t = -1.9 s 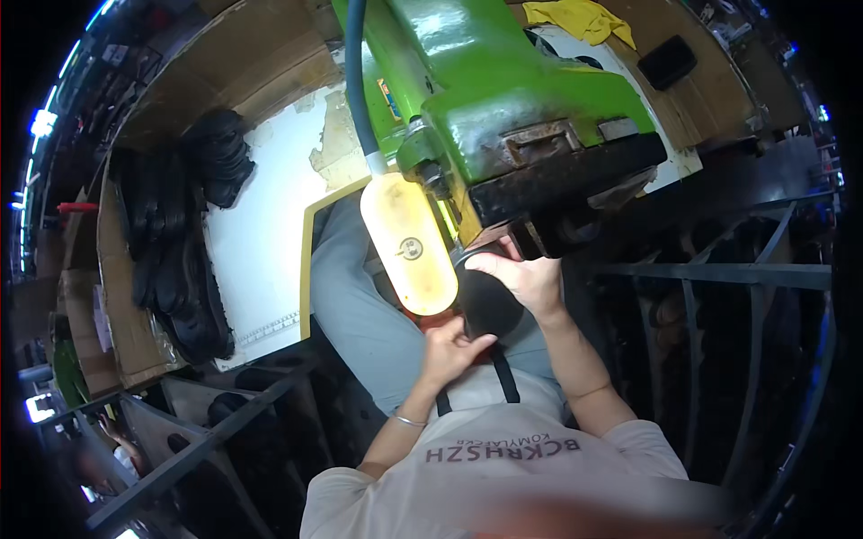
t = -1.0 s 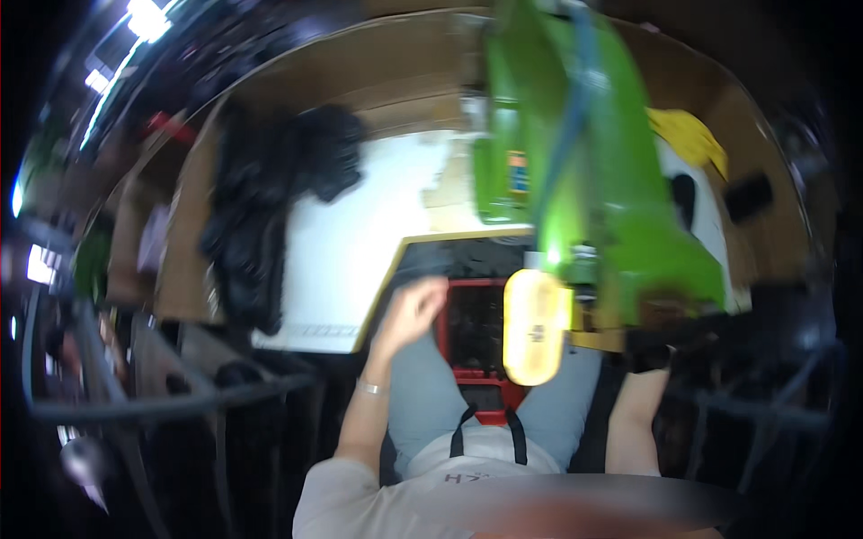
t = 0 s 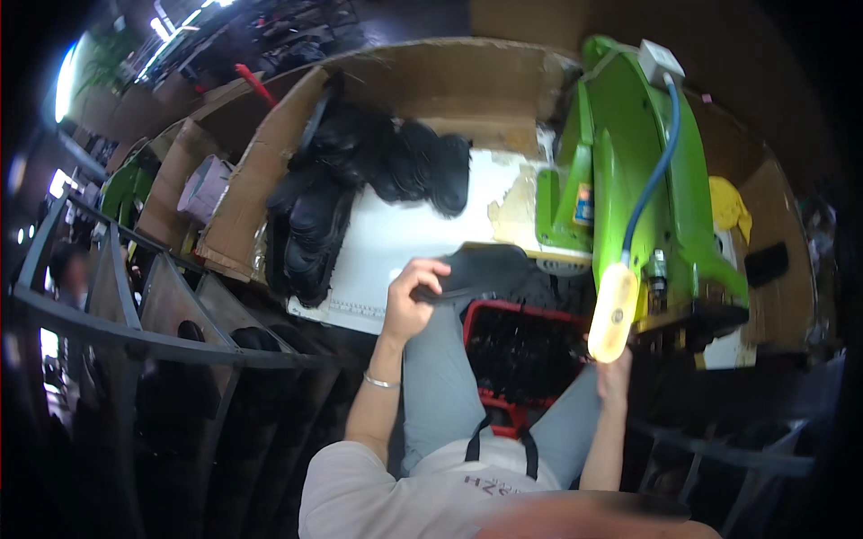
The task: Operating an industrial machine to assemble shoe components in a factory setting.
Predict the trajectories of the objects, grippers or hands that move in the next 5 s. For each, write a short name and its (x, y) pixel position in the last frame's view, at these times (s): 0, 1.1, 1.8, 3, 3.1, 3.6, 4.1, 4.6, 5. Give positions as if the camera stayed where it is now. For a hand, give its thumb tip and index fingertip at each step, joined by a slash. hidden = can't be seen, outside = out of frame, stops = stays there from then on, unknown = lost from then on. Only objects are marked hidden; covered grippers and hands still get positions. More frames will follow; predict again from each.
black shoe sole: (472, 274) (597, 394) (590, 363) (600, 398) (595, 396) (578, 392) (599, 374) (556, 365) (573, 391)
left hand: (437, 294)/(432, 292) (579, 368)/(578, 360) (537, 353)/(539, 334) (593, 367)/(588, 365) (599, 364)/(595, 360) (571, 373)/(570, 366) (564, 379)/(560, 357) (505, 341)/(493, 334) (532, 368)/(540, 341)
right hand: (600, 342)/(599, 329) (591, 442)/(597, 419) (636, 361)/(646, 341) (600, 427)/(606, 415) (577, 431)/(584, 411) (565, 430)/(574, 411) (658, 363)/(669, 355) (610, 350)/(630, 333) (614, 375)/(619, 367)

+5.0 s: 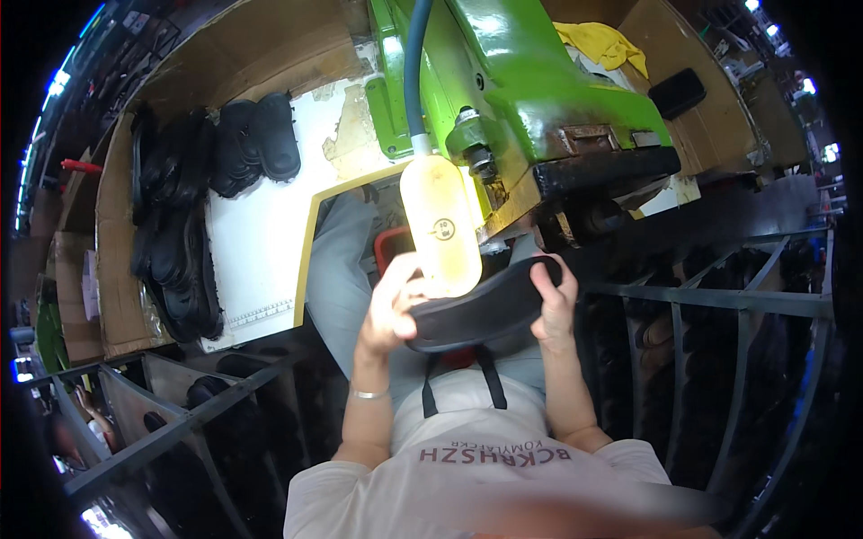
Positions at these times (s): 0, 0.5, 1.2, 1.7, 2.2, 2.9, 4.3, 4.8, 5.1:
black shoe sole: (483, 310) (517, 299) (467, 291) (491, 289) (528, 295) (515, 301) (536, 281) (504, 276) (527, 281)
left hand: (424, 303)/(427, 267) (407, 293)/(402, 287) (421, 292)/(412, 278) (490, 261)/(484, 258) (484, 271)/(473, 280) (470, 266)/(461, 256) (474, 272)/(460, 255) (472, 278)/(455, 259) (504, 258)/(470, 240)
right hand: (534, 267)/(537, 255) (571, 271)/(577, 260) (522, 254)/(528, 239) (498, 272)/(514, 245) (565, 329)/(565, 312) (534, 338)/(527, 321) (591, 288)/(591, 269) (557, 275)/(555, 256) (555, 303)/(551, 290)

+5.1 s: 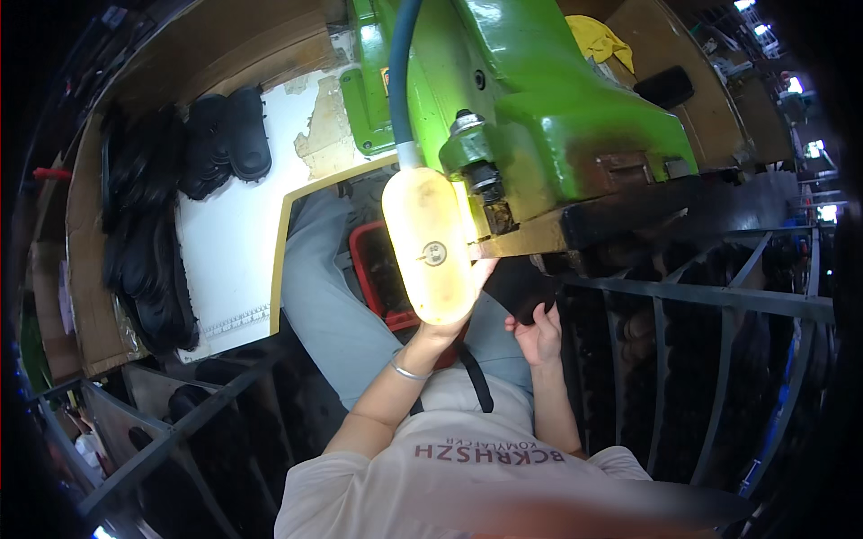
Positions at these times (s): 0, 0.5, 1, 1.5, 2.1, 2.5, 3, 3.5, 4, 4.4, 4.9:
black shoe sole: (514, 283) (516, 283) (503, 279) (435, 297) (489, 295) (524, 285) (444, 293) (467, 308) (474, 301) (480, 294) (554, 83)
left hand: (491, 261)/(456, 242) (497, 263)/(473, 230) (448, 273)/(435, 260) (381, 294)/(369, 282) (482, 274)/(473, 257) (469, 274)/(460, 255) (390, 299)/(373, 274) (468, 326)/(453, 297) (470, 279)/(463, 270) (485, 270)/(478, 269) (367, 245)/(371, 249)
right hand: (541, 303)/(536, 290) (547, 301)/(545, 289) (573, 256)/(571, 242) (488, 267)/(490, 239) (487, 303)/(492, 288) (571, 278)/(577, 264) (519, 247)/(518, 222) (460, 277)/(477, 269) (469, 333)/(471, 319) (478, 331)/(476, 317) (564, 94)/(572, 93)

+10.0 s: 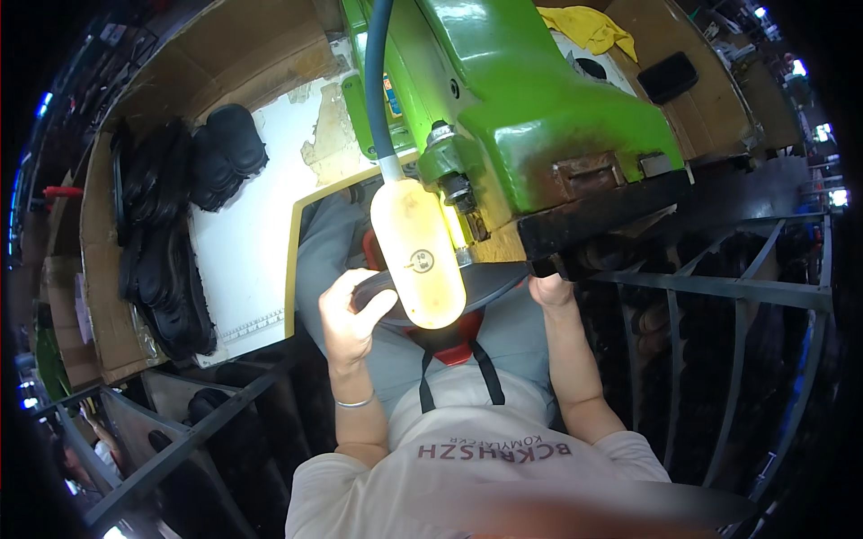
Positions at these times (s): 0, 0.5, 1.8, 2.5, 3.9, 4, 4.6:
black shoe sole: (452, 290) (469, 284) (471, 303) (481, 304) hidden hidden hidden
black shoe sole: (237, 139) (237, 139) (237, 139) (237, 139) (287, 240) (296, 285) (506, 301)
left hand: (392, 293)/(381, 277) (412, 288)/(404, 269) (461, 323)/(448, 321) (469, 288)/(459, 271) (292, 285)/(271, 278) (298, 319)/(272, 302) (511, 288)/(505, 279)
right hand: (532, 248)/(528, 213) (550, 239)/(551, 210) (470, 264)/(495, 217) (495, 265)/(521, 243) (539, 221)/(532, 213) (501, 243)/(489, 237) (493, 352)/(488, 327)

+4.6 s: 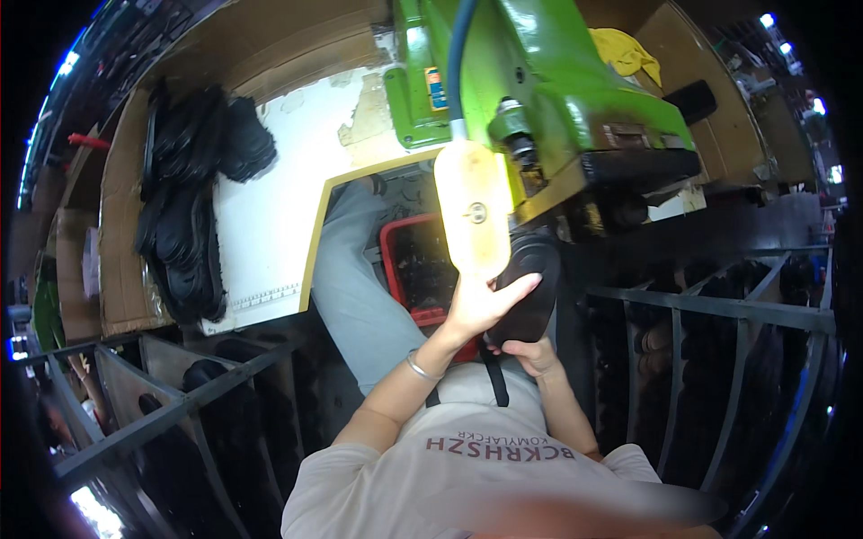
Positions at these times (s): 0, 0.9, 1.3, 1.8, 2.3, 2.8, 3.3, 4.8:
black shoe sole: (526, 291) (538, 260) (523, 256) (486, 260) (483, 286) (522, 277) (525, 280) (540, 278)
left hand: (531, 278)/(526, 271) (495, 274)/(489, 258) (487, 277)/(477, 251) (444, 273)/(436, 249) (463, 307)/(458, 293) (512, 286)/(504, 271) (521, 274)/(522, 246) (506, 259)/(502, 246)
right hand: (504, 347)/(501, 321) (602, 245)/(611, 221) (595, 239)/(606, 212) (564, 240)/(574, 213) (504, 257)/(527, 217) (547, 260)/(561, 242) (548, 260)/(561, 238) (545, 317)/(542, 303)

